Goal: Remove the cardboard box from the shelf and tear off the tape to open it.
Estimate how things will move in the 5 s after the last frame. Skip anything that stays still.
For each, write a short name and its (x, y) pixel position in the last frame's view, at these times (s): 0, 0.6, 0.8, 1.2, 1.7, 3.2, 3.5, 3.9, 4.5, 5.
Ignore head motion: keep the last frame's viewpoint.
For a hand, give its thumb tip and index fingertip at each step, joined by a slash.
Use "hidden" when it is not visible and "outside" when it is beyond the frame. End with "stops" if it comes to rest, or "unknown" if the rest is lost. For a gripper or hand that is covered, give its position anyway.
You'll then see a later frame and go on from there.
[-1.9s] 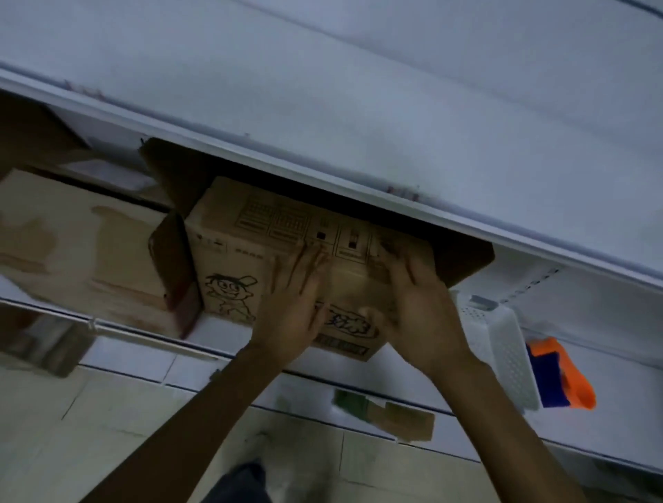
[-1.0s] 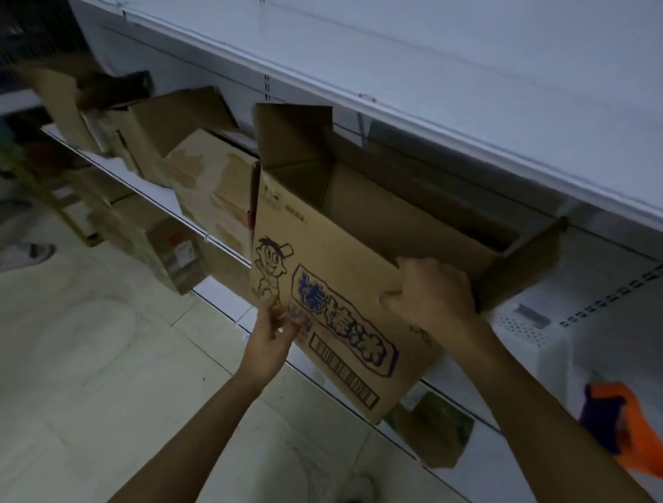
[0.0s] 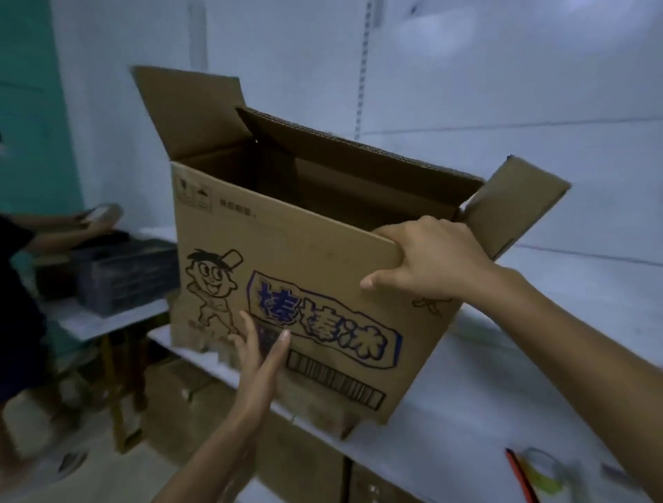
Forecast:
cardboard box with cartoon and blue lettering: (316, 264) (407, 246) (399, 237) (378, 231) (355, 231) (360, 227) stops
strip of clear packing tape: hidden (395, 296) (386, 269) (366, 260) (328, 261) (332, 248) stops
left hand: (286, 331)/(240, 306) (421, 278)/(395, 232) (433, 255)/(400, 217) (402, 243)/(373, 211) (396, 224)/(390, 222) (392, 201)/(387, 206) (396, 199)/(390, 203) stops
right hand: (355, 279)/(359, 240) (455, 192)/(466, 191) (463, 179)/(463, 189) (462, 221)/(463, 214) (435, 248)/(446, 238) (403, 230)/(403, 231) (404, 232)/(407, 235) (400, 243)/(404, 226) (402, 248)/(404, 231) (406, 233)/(404, 234)

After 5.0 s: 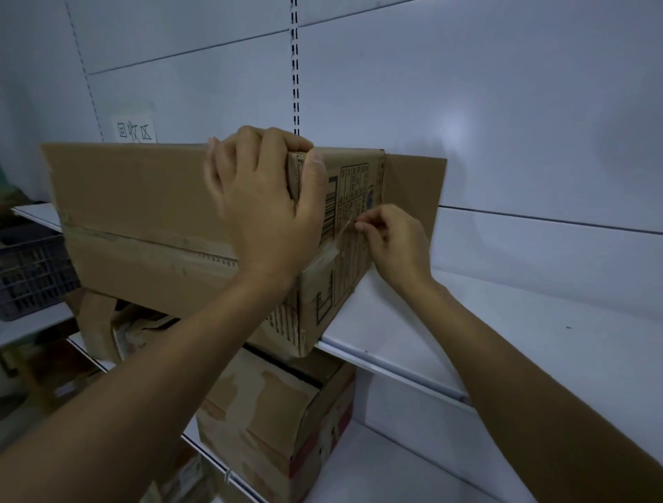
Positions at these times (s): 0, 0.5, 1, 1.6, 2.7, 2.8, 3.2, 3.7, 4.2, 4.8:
right hand: (361, 221)/(359, 222) (356, 233)/(360, 205) (359, 212)/(358, 219) (357, 232)/(373, 199) (352, 252)/(353, 215) (360, 241)/(352, 219) (361, 224)/(365, 223) (346, 240)/(361, 218) (358, 230)/(362, 213) (345, 216)/(341, 221)

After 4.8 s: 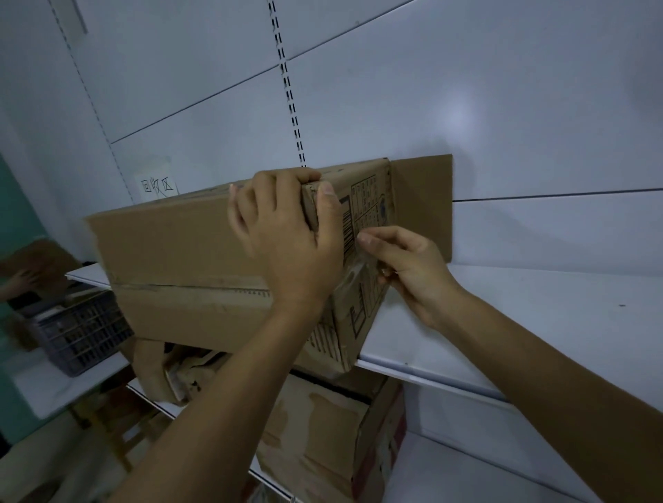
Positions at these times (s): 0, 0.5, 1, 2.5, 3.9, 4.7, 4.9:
cardboard box with cartoon and blue lettering: (243, 264) (237, 265) (200, 266) (280, 243) (230, 257) (209, 256) (208, 258)
strip of clear packing tape: (243, 291) (351, 308) (182, 292) (167, 298) (148, 281) (157, 257) (170, 256)
left hand: (317, 182)/(316, 184) (329, 175)/(325, 172) (298, 314)/(275, 248) (248, 342)/(252, 303) (137, 280)/(153, 289) (158, 263)/(152, 271) (157, 266)/(182, 272)
right hand: (359, 233)/(357, 237) (417, 439)/(407, 415) (295, 345)/(360, 280) (153, 316)/(189, 327) (137, 222)/(139, 192) (122, 224)/(132, 204) (124, 224)/(131, 205)

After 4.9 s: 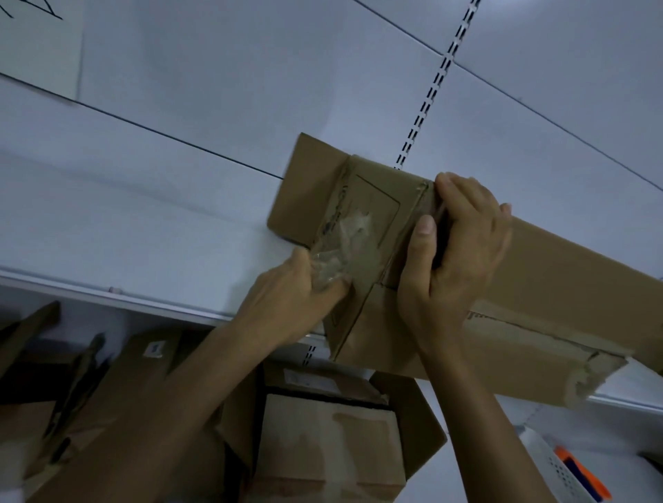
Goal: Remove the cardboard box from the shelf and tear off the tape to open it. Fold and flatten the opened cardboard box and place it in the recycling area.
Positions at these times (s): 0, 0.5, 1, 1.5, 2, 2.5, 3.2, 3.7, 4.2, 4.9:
cardboard box with cartoon and blue lettering: (466, 290) (465, 267) (463, 319) stops
strip of clear packing tape: (337, 254) (331, 424) (375, 464) outside outside outside (581, 490) (582, 480) hidden hidden
left hand: (359, 276)/(321, 278) (337, 416)/(343, 381) (369, 443)/(394, 440) outside outside outside (605, 474)/(607, 471) (608, 483)/(604, 471) outside outside/(662, 408)
right hand: (432, 214)/(440, 181) (405, 267)/(409, 238) (468, 454)/(485, 417) outside outside outside (594, 484)/(589, 469) (582, 481)/(571, 465) outside outside

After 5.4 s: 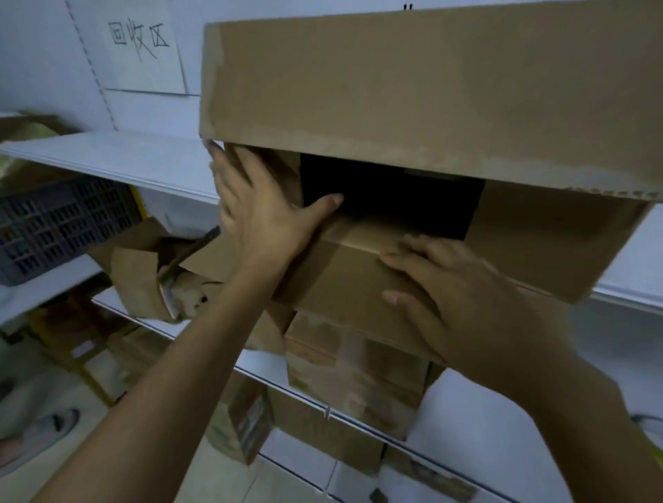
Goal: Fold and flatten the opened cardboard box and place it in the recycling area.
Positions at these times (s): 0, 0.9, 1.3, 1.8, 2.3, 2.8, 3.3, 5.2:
cardboard box with cartoon and blue lettering: (425, 171) (468, 194) (552, 200) (545, 204) (529, 236) (522, 215) (468, 226) (362, 207)
left hand: (340, 193)/(236, 136) (269, 233)/(225, 152) (265, 273)/(272, 197) (223, 277)/(264, 228) (246, 365)/(276, 282) (385, 434)/(374, 313) (351, 366)/(359, 300) unknown
right hand: (384, 287)/(373, 241) (449, 247)/(463, 258) outside (247, 314)/(308, 297) (345, 315)/(406, 250) (393, 306)/(405, 253) (370, 283)/(378, 241) (294, 235)/(341, 270)

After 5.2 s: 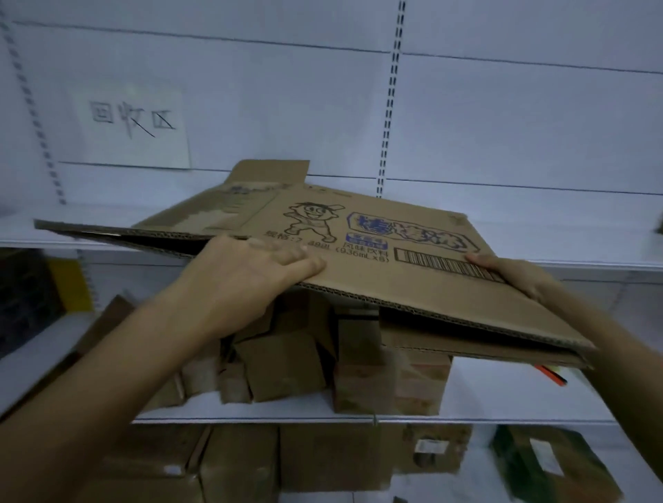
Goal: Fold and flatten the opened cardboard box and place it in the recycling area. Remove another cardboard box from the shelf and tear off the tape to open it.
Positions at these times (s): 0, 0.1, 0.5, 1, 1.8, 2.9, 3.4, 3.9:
cardboard box with cartoon and blue lettering: (326, 249) (316, 247) (194, 250) outside outside hidden hidden hidden
plain cardboard box with torn patches and red print: (392, 379) (392, 379) (392, 379) (392, 379) (392, 379) (392, 379) (373, 374) (459, 390)
right hand: (467, 251)/(468, 269) (455, 256)/(454, 270) (345, 244)/(358, 262) (147, 215)/(169, 226) (168, 208)/(175, 231) (420, 403)/(425, 378) (436, 383)/(443, 371) (544, 356)/(554, 340)

